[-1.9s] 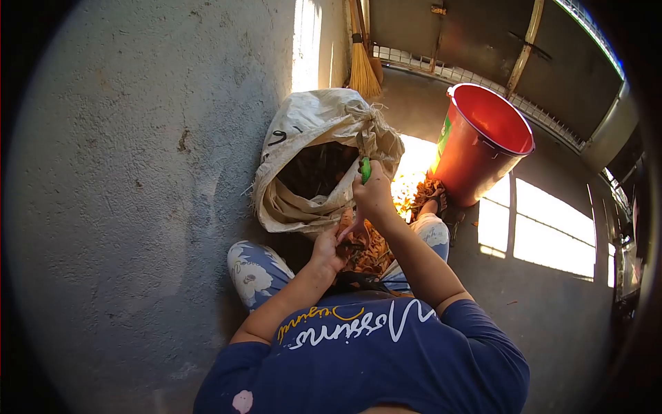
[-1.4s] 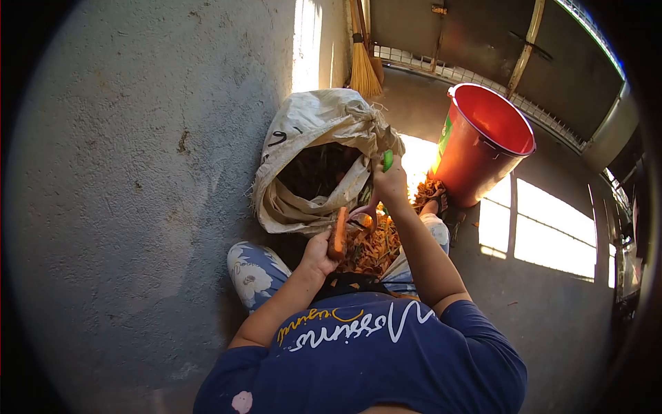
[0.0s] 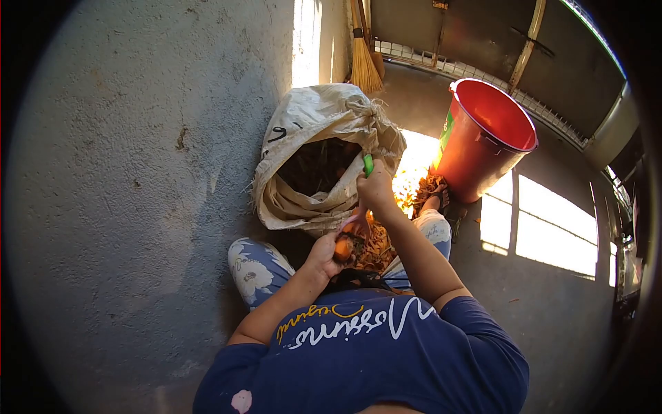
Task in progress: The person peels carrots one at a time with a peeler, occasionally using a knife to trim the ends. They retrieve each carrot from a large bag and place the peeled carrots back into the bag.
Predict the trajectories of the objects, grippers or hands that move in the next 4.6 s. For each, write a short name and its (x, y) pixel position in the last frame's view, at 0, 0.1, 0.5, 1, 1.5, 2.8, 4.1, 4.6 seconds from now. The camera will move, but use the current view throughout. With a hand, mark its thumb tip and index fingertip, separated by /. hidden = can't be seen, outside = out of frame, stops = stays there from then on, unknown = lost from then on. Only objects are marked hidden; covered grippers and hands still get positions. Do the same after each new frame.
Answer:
orange carrot: (346, 240) (348, 241) (340, 220) (351, 243) (346, 226) (346, 238) (349, 245) (344, 227)
pink Y-shaped peeler: (361, 216) (378, 196) (354, 223) (382, 192) (354, 229) (382, 196) (385, 195) (353, 228)
green-handled knife: (367, 159) (391, 145) (362, 163) (395, 144) (358, 168) (400, 148) (403, 147) (356, 167)
left hand: (340, 226)/(354, 229) (338, 231)/(351, 236) (333, 219)/(348, 218) (341, 236)/(358, 242) (339, 222)/(356, 223) (338, 230)/(356, 237) (339, 235)/(356, 243) (338, 224)/(354, 226)
right hand: (363, 174)/(371, 168) (386, 161)/(393, 157) (356, 173)/(365, 170) (390, 158)/(398, 155) (353, 181)/(361, 176) (392, 161)/(400, 160) (395, 161)/(402, 161) (352, 185)/(362, 175)

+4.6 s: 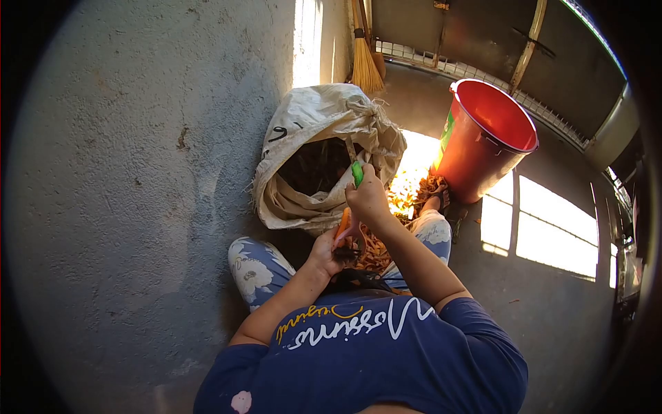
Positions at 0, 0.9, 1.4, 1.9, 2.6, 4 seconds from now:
orange carrot: (343, 227) (346, 239) (341, 232) (344, 233) (343, 236) (344, 241)
pink Y-shaped peeler: (353, 228) (359, 220) (350, 231) (354, 229) (362, 219) (386, 194)
green-handled knife: (356, 167) (363, 162) (354, 168) (356, 167) (374, 162) (406, 147)
right hand: (352, 185)/(361, 174) (359, 179)/(367, 171) (350, 187)/(360, 177) (353, 185)/(360, 178) (365, 176)/(373, 171) (396, 160)/(402, 159)

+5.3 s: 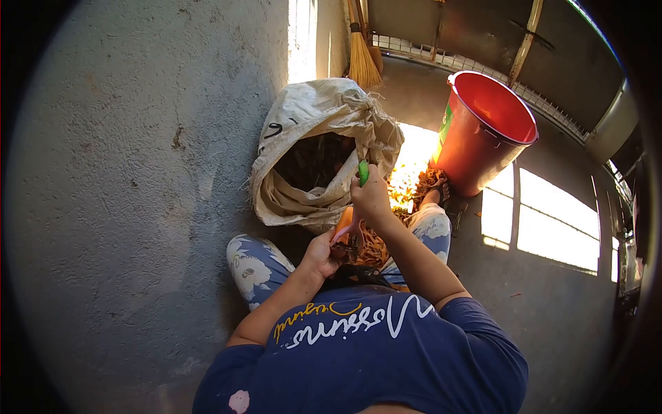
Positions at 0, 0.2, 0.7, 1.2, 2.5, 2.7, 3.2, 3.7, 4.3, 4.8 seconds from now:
orange carrot: (343, 228) (341, 239) (342, 222) (316, 214) (330, 222) (328, 224) (324, 222) (350, 223) hidden hidden
pink Y-shaped peeler: (354, 225) (388, 188) (396, 235) (378, 234) (390, 263) (391, 261) (390, 241) (383, 253) (438, 186) (416, 230)
green-handled knife: (363, 167) (412, 144) (377, 184) (373, 179) (339, 227) (343, 220) (375, 186) (367, 203) (389, 203) (403, 203)
left hand: (335, 225)/(350, 227) (329, 233)/(345, 240) (343, 232)/(342, 219) (328, 213)/(318, 201) (333, 226)/(329, 221) (333, 230)/(329, 225) (334, 232)/(324, 218) (345, 240)/(323, 202) (298, 186)/(296, 181) (298, 187)/(296, 187)
right hand: (355, 178)/(364, 174) (404, 154)/(412, 156) (364, 191)/(365, 193) (357, 195)/(364, 199) (336, 233)/(345, 236) (340, 228)/(347, 233) (373, 185)/(376, 202) (354, 219)/(361, 212) (424, 144)/(417, 152) (402, 197)/(390, 204)

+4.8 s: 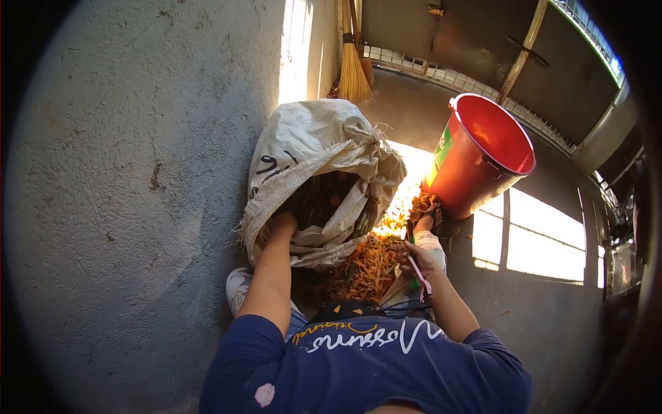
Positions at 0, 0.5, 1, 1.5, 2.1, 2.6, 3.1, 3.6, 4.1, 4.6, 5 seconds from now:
carrot with green stalk: hidden hidden (311, 204) (340, 240) (352, 278) (362, 274) (324, 264) (339, 280) (330, 282) (337, 279) (332, 269)
pink Y-shaped peeler: (420, 276) (412, 276) (409, 276) (406, 298) (409, 316) (392, 318) (397, 323) (405, 324) (405, 303) (392, 291) (379, 278)
green-handled knife: (408, 248) (402, 237) (399, 237) (405, 249) (376, 272) (386, 263) (367, 281) (357, 289) (371, 255) (365, 273) (405, 226)
left hand: (290, 221)/(288, 220) (299, 205)/(289, 198) (317, 214)/(305, 201) (339, 255)/(336, 235) (351, 294)/(350, 272) (357, 292)/(365, 267) (341, 274)/(331, 261) (350, 293)/(344, 274) (337, 297)/(332, 276) (328, 268)/(334, 269) (323, 260)/(337, 259)
right hand: (406, 242)/(394, 249) (398, 245)/(386, 252) (394, 246)/(384, 253) (399, 255)/(391, 268) (376, 277)/(379, 294) (367, 279)/(364, 267) (362, 295)/(365, 278) (356, 299)/(357, 299) (370, 261)/(373, 271) (354, 286)/(363, 258) (382, 240)/(392, 222)

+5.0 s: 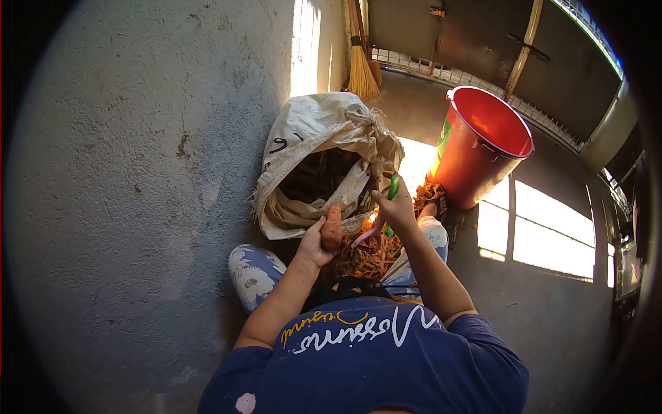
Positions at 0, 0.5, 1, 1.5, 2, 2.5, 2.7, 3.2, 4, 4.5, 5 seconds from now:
carrot with green stalk: (332, 228) (346, 230) (351, 241) (348, 237) (355, 249) (349, 236) (353, 247) (350, 232) (347, 231) (359, 250) (350, 236)
pink Y-shaped peeler: (372, 231) (358, 228) (361, 228) (359, 232) (391, 202) (357, 234) (370, 214) (359, 232) (358, 235) (390, 202) (359, 237)
green-handled knife: (394, 182) (375, 175) (372, 176) (369, 177) (410, 158) (361, 176) (381, 164) (365, 177) (365, 178) (405, 156) (366, 182)
left hand: (324, 218)/(336, 218) (336, 224)/(348, 227) (342, 230)/(356, 232) (336, 229)/(352, 228) (343, 240)/(357, 244) (340, 231)/(353, 231) (343, 234)/(358, 237) (342, 229)/(357, 231) (340, 230)/(355, 232) (345, 242)/(360, 250) (338, 229)/(357, 237)
right hand: (374, 194)/(382, 181) (361, 185)/(374, 174) (366, 188)/(374, 181) (363, 190)/(371, 183) (402, 173)/(411, 172) (356, 193)/(366, 185) (375, 179)/(384, 174) (358, 191)/(368, 183) (359, 191)/(367, 184) (400, 172)/(407, 170) (360, 195)/(367, 189)

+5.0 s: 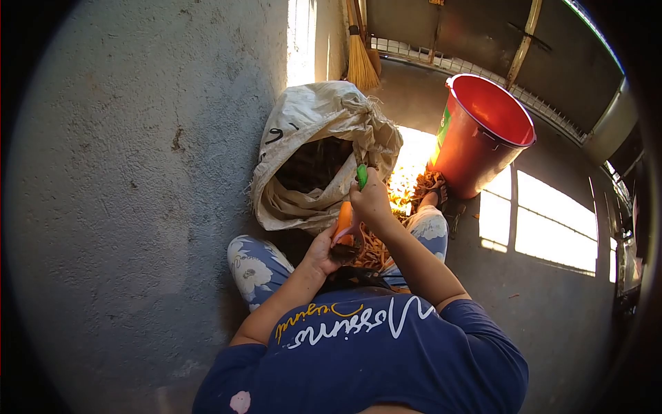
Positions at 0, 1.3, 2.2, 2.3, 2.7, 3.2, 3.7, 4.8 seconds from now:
carrot with green stalk: (345, 226) (345, 242) (340, 231) (336, 230) (337, 225) (338, 229) (338, 229) (345, 225)
pink Y-shaped peeler: (354, 227) (376, 198) (380, 191) (371, 200) (351, 224) (359, 223) (365, 214) (355, 227)
green-handled knife: (361, 171) (391, 152) (398, 144) (388, 149) (355, 168) (367, 163) (376, 158) (360, 171)
left hand: (333, 219)/(353, 226) (335, 233)/(352, 239) (330, 227)/(349, 233) (326, 223)/(345, 227) (330, 222)/(348, 224) stops
right hand: (355, 184)/(362, 177) (384, 164)/(393, 162) (391, 157)/(400, 156) (379, 161)/(387, 158) (351, 180)/(359, 176) (361, 177)/(371, 169) (369, 168)/(377, 165) (353, 182)/(364, 176)

